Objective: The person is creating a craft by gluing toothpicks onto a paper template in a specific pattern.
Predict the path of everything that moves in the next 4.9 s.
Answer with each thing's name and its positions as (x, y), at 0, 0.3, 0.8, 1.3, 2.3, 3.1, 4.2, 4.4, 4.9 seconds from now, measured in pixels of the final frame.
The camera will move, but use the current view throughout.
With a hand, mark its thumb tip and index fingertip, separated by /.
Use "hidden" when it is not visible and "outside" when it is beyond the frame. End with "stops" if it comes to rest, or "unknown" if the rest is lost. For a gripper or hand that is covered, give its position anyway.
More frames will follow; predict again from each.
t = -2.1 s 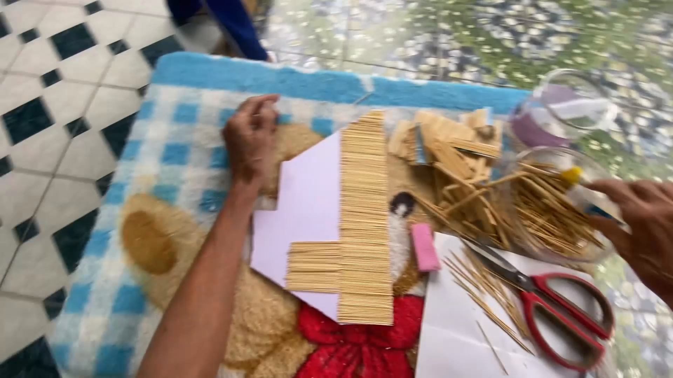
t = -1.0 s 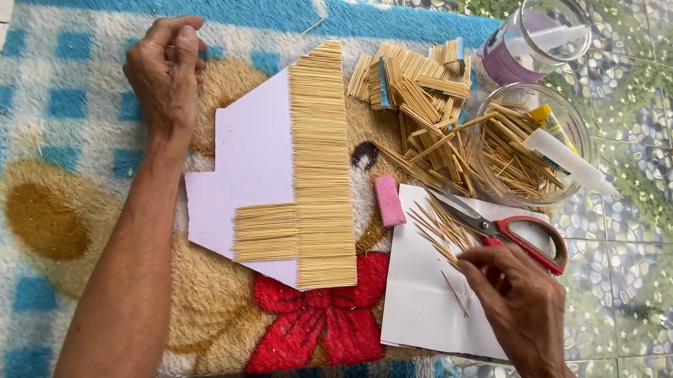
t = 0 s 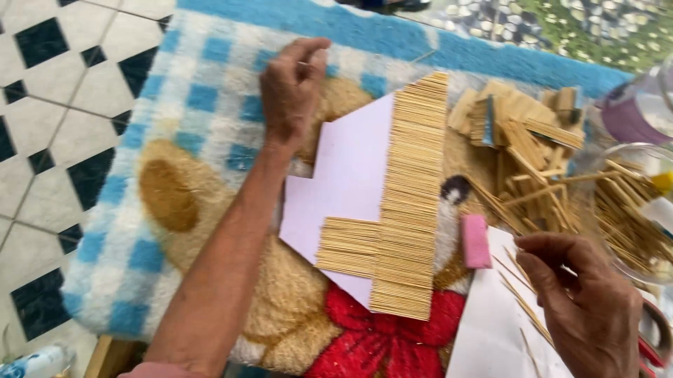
wooden toothpick: hidden (371, 216) (330, 217) (355, 225) (360, 216) (342, 213) (348, 217) (349, 217) (353, 216)
left hand: (321, 56)/(327, 41) (324, 55)/(328, 41) (326, 54)/(328, 42) (325, 53)/(333, 44) (317, 86)/(322, 61) (326, 58)/(330, 48) stops
right hand: (526, 264)/(526, 251) (392, 228)/(378, 217) (352, 219)/(345, 218) (397, 227)/(378, 221) (406, 211)/(386, 203) (384, 231)/(357, 221) (385, 239)/(364, 223) (386, 236)/(367, 220) (396, 231)/(374, 223)

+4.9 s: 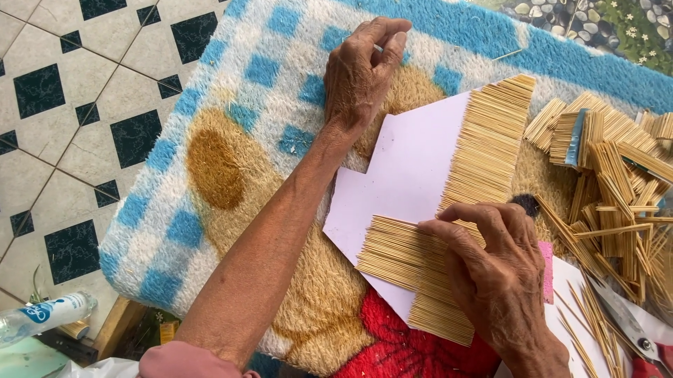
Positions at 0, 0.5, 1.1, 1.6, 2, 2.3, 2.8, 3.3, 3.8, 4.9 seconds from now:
wooden toothpick: (401, 220) (404, 222) (403, 220) (401, 219) (399, 218) (396, 215) (395, 214) (399, 218) (395, 220) (385, 217)
left hand: (402, 39)/(406, 25) (402, 43)/(407, 29) (404, 41)/(406, 27) (399, 40)/(399, 40) (396, 42)/(390, 54) (394, 45)/(390, 54) (397, 46)/(389, 59) (395, 49)/(388, 58) (396, 50)/(388, 57) (398, 51)/(385, 62)
right hand: (447, 244)/(425, 232) (448, 236)/(435, 225) (440, 236)/(449, 231) (443, 227)/(446, 212) (433, 230)/(437, 220) (431, 222)/(434, 212) (429, 224)/(434, 219) (426, 225)/(441, 223) (428, 229)/(442, 229) (433, 261)/(404, 219)

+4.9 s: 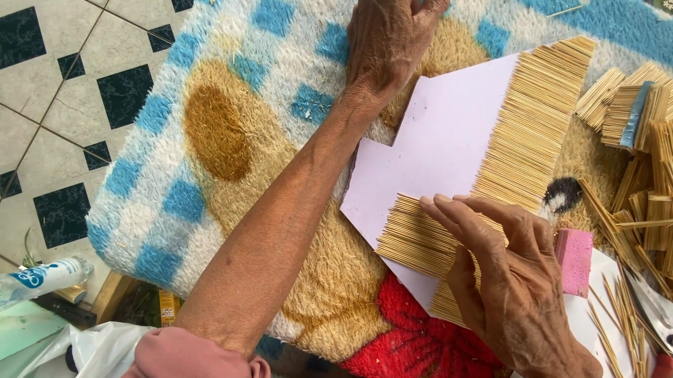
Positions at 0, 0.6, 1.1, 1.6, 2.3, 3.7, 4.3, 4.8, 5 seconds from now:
wooden toothpick: hidden hidden hidden (612, 327) (612, 325) hidden (443, 195) (428, 197) (427, 198)
left hand: outside/(429, 11) outside/(432, 14) outside/(435, 13) outside/(436, 1) outside outside/(440, 19) outside stops
right hand: (465, 251)/(440, 203) (460, 252)/(445, 205) (616, 307)/(634, 305) (643, 358)/(644, 353) (634, 351)/(645, 343) (583, 346)/(578, 329) (466, 211)/(459, 202) (455, 210)/(445, 203) (457, 213)/(445, 205)

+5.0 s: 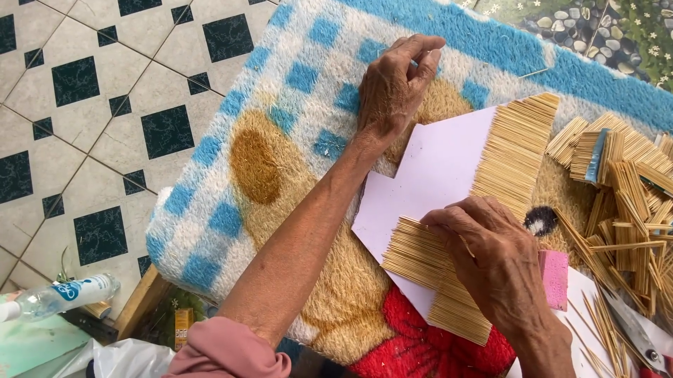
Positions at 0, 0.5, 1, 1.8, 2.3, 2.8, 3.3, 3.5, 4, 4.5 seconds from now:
wooden toothpick: (413, 220) (413, 221) (427, 227) (424, 225) (424, 223) (422, 224) (422, 225) (422, 225) (429, 230) (423, 237)
left hand: (435, 56)/(441, 46) (436, 58)/(443, 47) (437, 60)/(443, 46) (442, 61)/(446, 48) (439, 64)/(442, 47) (439, 61)/(440, 50) (442, 64)/(439, 56) (442, 65)/(443, 56) (442, 66)/(447, 48) (444, 113)/(454, 105)
right hand: (439, 233)/(428, 227) (437, 235)/(428, 229) (466, 227)/(457, 223) (457, 243)/(435, 236) (458, 241)/(439, 235) (454, 245)/(437, 237) (456, 250)/(436, 237) (454, 251)/(436, 237) (458, 241)/(454, 233) (465, 241)/(460, 245)

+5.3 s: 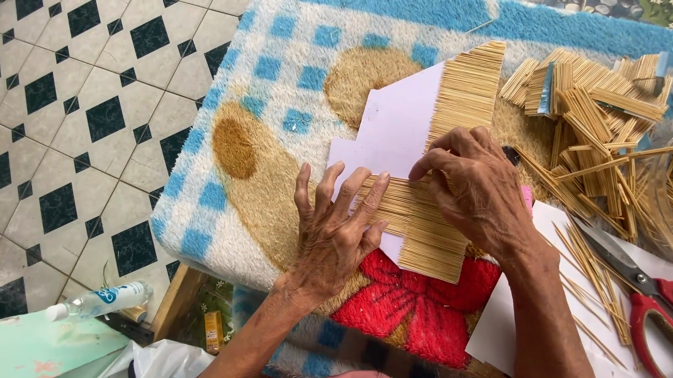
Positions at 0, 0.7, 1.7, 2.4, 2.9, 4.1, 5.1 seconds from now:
right hand: (426, 181)/(422, 183) (434, 178)/(424, 179) (448, 177)/(440, 186) (440, 180)/(430, 183) (426, 190)/(432, 175) (466, 168)/(461, 153) (433, 167)/(435, 160)

